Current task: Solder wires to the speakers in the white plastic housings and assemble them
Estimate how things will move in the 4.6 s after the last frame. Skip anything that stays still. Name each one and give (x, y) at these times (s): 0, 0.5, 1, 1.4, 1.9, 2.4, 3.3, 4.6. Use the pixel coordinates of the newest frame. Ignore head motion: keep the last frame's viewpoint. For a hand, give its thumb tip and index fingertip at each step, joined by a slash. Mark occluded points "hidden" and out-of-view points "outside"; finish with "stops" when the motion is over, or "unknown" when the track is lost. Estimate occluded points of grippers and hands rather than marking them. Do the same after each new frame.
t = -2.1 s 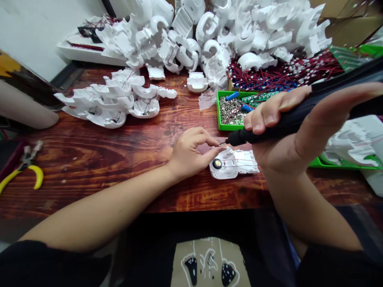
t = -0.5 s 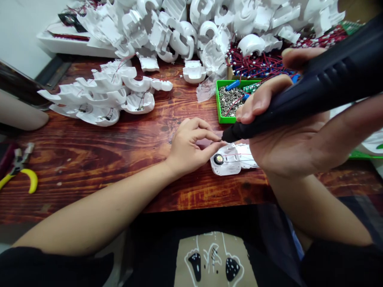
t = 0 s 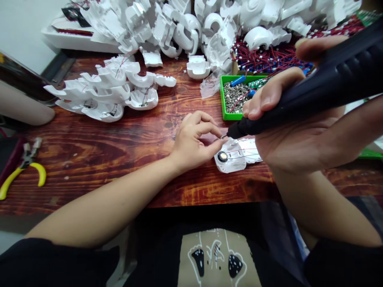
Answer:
black electric screwdriver: (317, 86) (309, 95) hidden hidden (300, 113) (267, 122) (271, 105) hidden
left hand: (226, 140)/(221, 139) (228, 140)/(228, 138) (230, 142)/(226, 139) (231, 146)/(226, 143) (233, 197)/(227, 135) (230, 180)/(223, 144) (227, 176)/(228, 142) (224, 172)/(224, 136)

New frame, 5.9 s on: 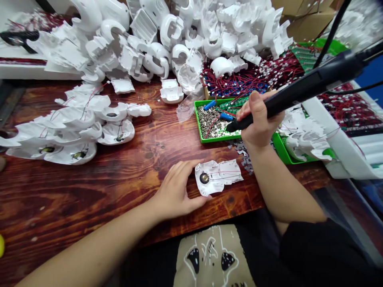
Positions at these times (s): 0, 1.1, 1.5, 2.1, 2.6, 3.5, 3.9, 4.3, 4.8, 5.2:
black electric screwdriver: (299, 90) (280, 160) (276, 166) (262, 175) (271, 189) (263, 198) (263, 198) (265, 199) (284, 211) (285, 211)
left hand: (206, 196)/(202, 164) (207, 171)/(201, 170) (207, 169)/(201, 167) (209, 170)/(202, 169) (216, 212)/(206, 160) (214, 202)/(208, 165) (213, 201)/(209, 165) (214, 206)/(208, 162) (205, 192)/(212, 190) (208, 191)/(209, 192)
right hand: (253, 96)/(254, 107) (268, 169)/(257, 162) (281, 167)/(265, 159) (296, 167)/(263, 160) (313, 170)/(271, 177) (270, 209)/(256, 189) (269, 209)/(256, 193) (297, 209)/(263, 195) (355, 203)/(292, 205) (370, 203)/(296, 205)

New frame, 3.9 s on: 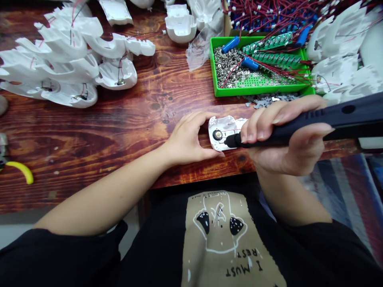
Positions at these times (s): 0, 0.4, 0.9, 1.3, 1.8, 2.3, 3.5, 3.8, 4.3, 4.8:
black electric screwdriver: (311, 124) (314, 127) (358, 128) (353, 131) (345, 135) (348, 139) hidden outside (336, 125) (327, 126)
left hand: (222, 156)/(221, 119) (224, 158)/(222, 109) (216, 142)/(225, 139) (220, 141)/(220, 143) (222, 142)/(220, 142) (221, 142)/(219, 143) (230, 165)/(228, 112) (226, 159)/(220, 106) (228, 154)/(222, 112) (228, 154)/(222, 113)

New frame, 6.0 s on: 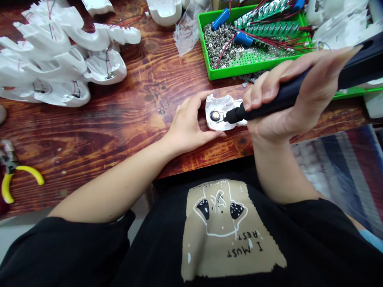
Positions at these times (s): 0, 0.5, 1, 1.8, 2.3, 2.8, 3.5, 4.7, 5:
black electric screwdriver: (311, 82) (306, 76) (334, 49) hidden outside outside outside hidden hidden
white plastic housing with speaker: (226, 112) (226, 112) (225, 113) (225, 111) (36, 33) (34, 6) outside stops
left hand: (228, 139)/(217, 95) (228, 139)/(218, 96) (229, 142)/(217, 95) (221, 137)/(212, 95) (89, 64)/outside (91, 43)/outside (282, 155)/(258, 147) (267, 36)/(241, 18) (263, 40)/(242, 21)
right hand: (337, 52)/(291, 80) (308, 54)/(280, 74) (269, 46)/(272, 74) unknown

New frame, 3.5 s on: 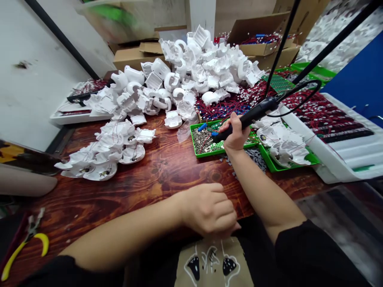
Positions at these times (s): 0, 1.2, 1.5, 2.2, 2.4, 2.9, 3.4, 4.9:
black electric screwdriver: (250, 118) (298, 123) (293, 123) (294, 126) (305, 131) (374, 178) outside (209, 185)
white plastic housing with speaker: hidden hidden hidden hidden hidden (300, 147) (297, 144) (182, 200)
left hand: (240, 230)/(225, 220) (223, 146)/(211, 136) (222, 146)/(212, 136) (225, 150)/(218, 136) (231, 152)/(222, 137) (266, 175)/(253, 141) (316, 169)/(283, 137) (197, 211)/(182, 187)
right hand: (234, 113)/(233, 123) (281, 117)/(264, 130) (275, 116)/(260, 130) (273, 119)/(263, 131) (284, 125)/(271, 136) outside/(345, 168) unknown

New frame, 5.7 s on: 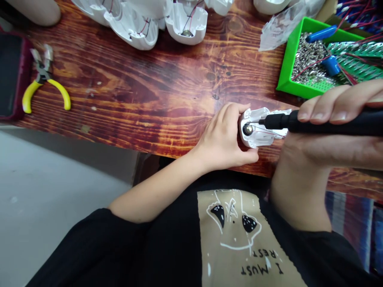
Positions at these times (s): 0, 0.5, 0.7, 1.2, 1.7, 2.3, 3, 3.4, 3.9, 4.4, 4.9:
black electric screwdriver: (343, 116) (332, 112) (344, 106) outside hidden hidden outside hidden outside hidden hidden
white plastic housing with speaker: (262, 128) (261, 127) (260, 126) (259, 126) (276, 135) (279, 141) (280, 141) (280, 141) (279, 142) stops
left hand: (249, 149)/(252, 112) (250, 148)/(252, 112) (250, 148)/(251, 111) (250, 147)/(251, 110) (246, 154)/(254, 117) (249, 162)/(263, 115) (264, 136)/(257, 111) (267, 137)/(257, 109) (273, 134)/(261, 108) (275, 131)/(260, 104) (291, 107)/(275, 94)

